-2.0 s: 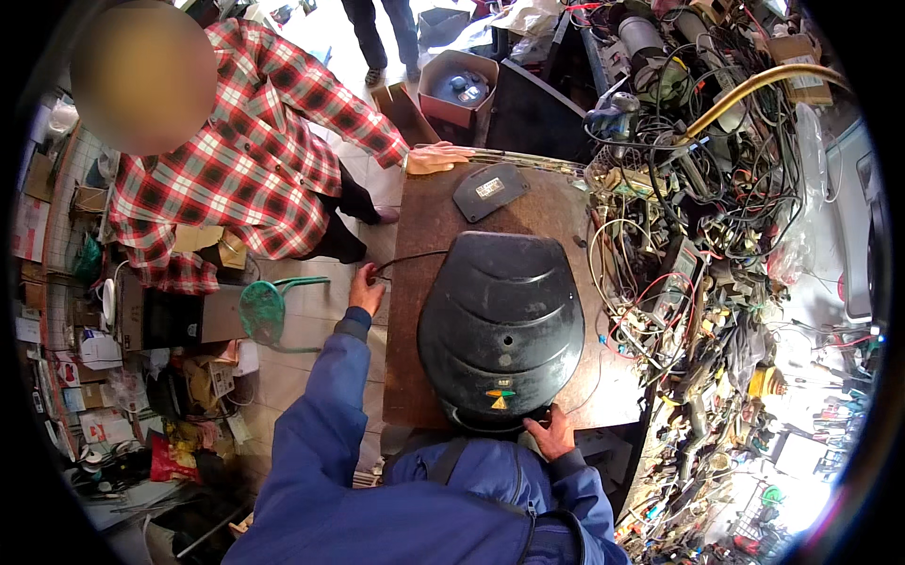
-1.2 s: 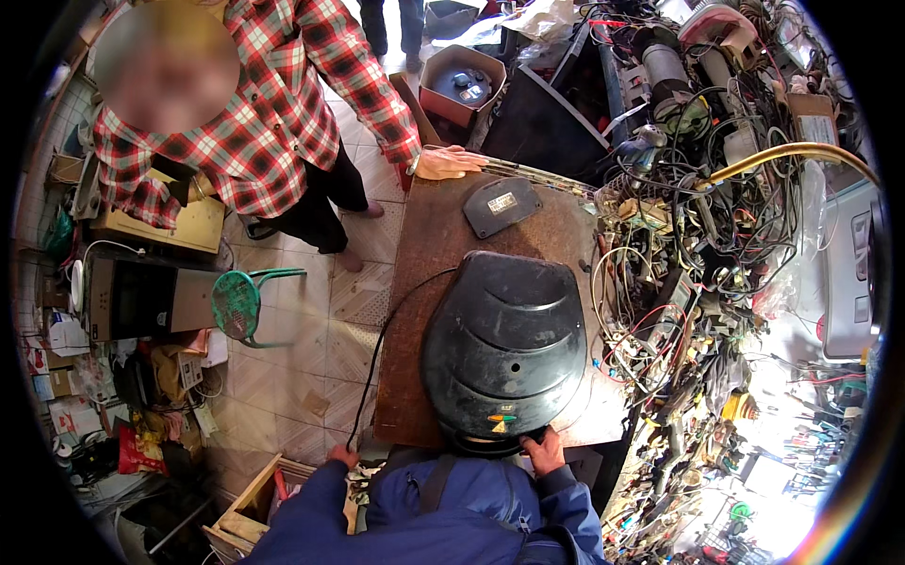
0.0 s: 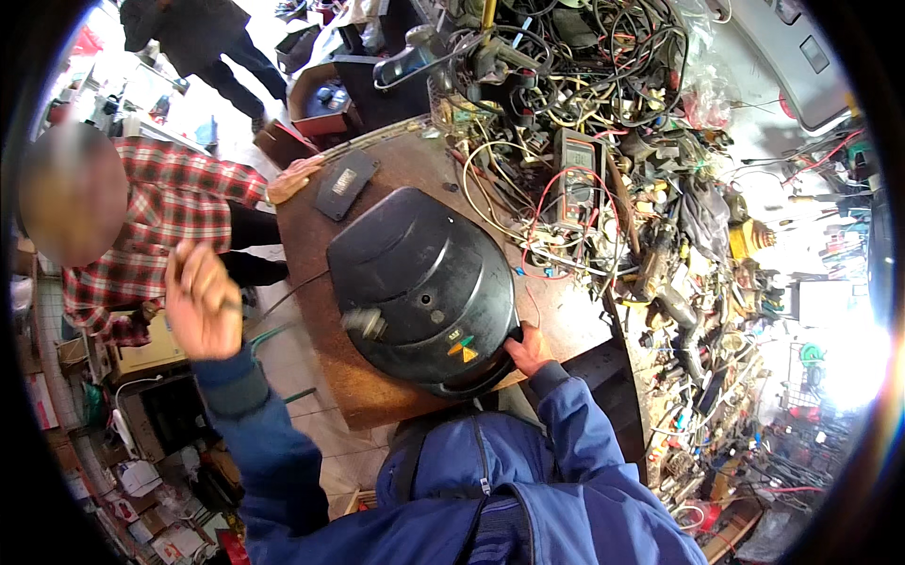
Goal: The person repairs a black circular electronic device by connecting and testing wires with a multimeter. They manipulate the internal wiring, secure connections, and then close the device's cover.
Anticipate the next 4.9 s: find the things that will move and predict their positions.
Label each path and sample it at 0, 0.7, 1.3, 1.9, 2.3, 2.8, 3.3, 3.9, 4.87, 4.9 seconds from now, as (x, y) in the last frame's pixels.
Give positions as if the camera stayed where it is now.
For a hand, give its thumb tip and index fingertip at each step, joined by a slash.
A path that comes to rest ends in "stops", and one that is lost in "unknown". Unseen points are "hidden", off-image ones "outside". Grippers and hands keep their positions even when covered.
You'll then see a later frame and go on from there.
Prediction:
black power cord with plug: (280, 301) (340, 139) (320, 187) (337, 182) stops
brown wooden-handled tool: (619, 198) (619, 198) (619, 198) (619, 198) (619, 198) (619, 198) (619, 198) (652, 193) (720, 120) (731, 120)
yellow and black cordless drill: (659, 271) (659, 271) (659, 271) (659, 271) (659, 271) (659, 271) (683, 257) hidden (680, 256) (680, 256)
left hand: (174, 248)/(178, 262) (341, 121)/(340, 119) (369, 180)/(364, 199) (405, 347)/(382, 318) (402, 341)/(376, 316) (393, 335)/(371, 313) (393, 343)/(370, 320) (415, 332)/(386, 313) (414, 327)/(380, 308) (414, 326)/(380, 308)
right hand: (507, 339)/(514, 336) (500, 343)/(509, 335) (498, 347)/(507, 333) (604, 326)/(600, 324) (601, 315)/(599, 312) (649, 314)/(670, 286) (675, 289)/(693, 271) (674, 215)/(675, 216) (735, 131)/(738, 141) (747, 132)/(750, 142)

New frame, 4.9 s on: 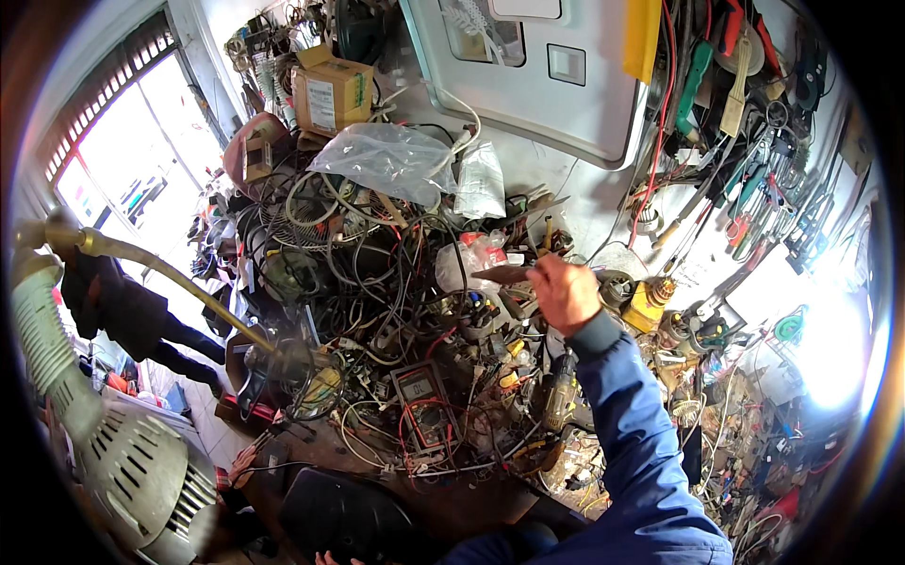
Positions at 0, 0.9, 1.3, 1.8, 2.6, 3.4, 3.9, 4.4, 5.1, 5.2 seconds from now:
grey angled electric screwdriver: (629, 454) (629, 454) (629, 454) (623, 444) (605, 452) (605, 452) (609, 451) (613, 449) (628, 447) (644, 449)
left hand: (351, 557)/(324, 551) (345, 561)/(321, 553) (335, 557)/(313, 548) (334, 555)/(311, 546) (328, 554)/(308, 543) (328, 553)/(307, 543) (333, 554)/(310, 545) stops
right hand: (530, 271)/(542, 275) (486, 438)/(487, 425) (556, 512)/(562, 509) (625, 470)/(642, 448) (639, 475)/(654, 467) (668, 466)/(680, 452) (600, 432)/(614, 405) (598, 464)/(618, 434) (607, 471)/(642, 444) (631, 466)/(659, 444)

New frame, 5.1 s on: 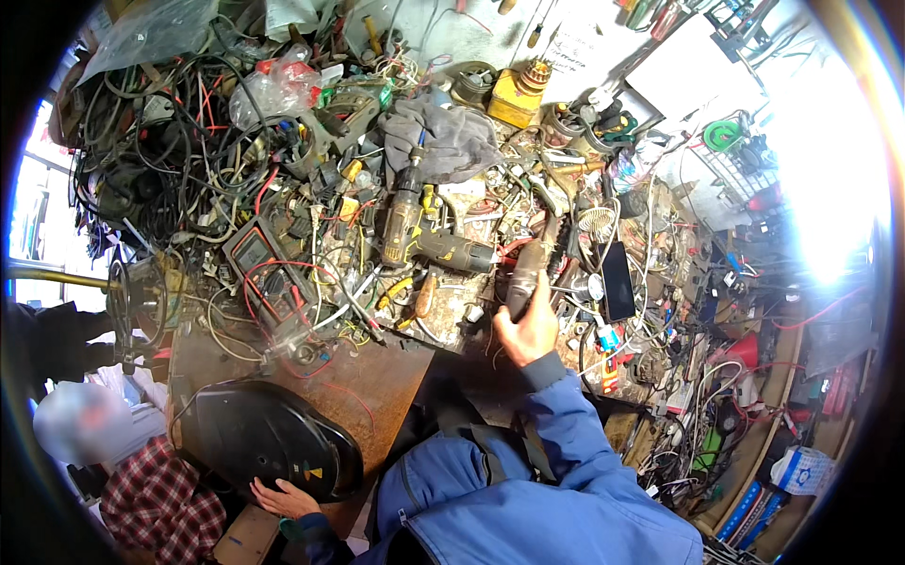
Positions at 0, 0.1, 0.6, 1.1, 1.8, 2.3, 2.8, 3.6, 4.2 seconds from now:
yellow and black cordless drill: (406, 230) (406, 230) (406, 230) (406, 230) (406, 230) (406, 230) (406, 230) (404, 225) (360, 224)
grey angled electric screwdriver: (526, 275) (547, 277) (528, 219) (528, 224) stops
grey cloth rag: (440, 138) (440, 138) (440, 138) (440, 138) (480, 68) outside (259, 3) (262, 23) (262, 23)
right hand: (507, 309)/(546, 271) (536, 301)/(568, 270) (539, 249)/(544, 206) (476, 160)/(496, 112) (544, 38)/(540, 30) outside outside (442, 280)/(460, 253) (411, 315)/(421, 300)

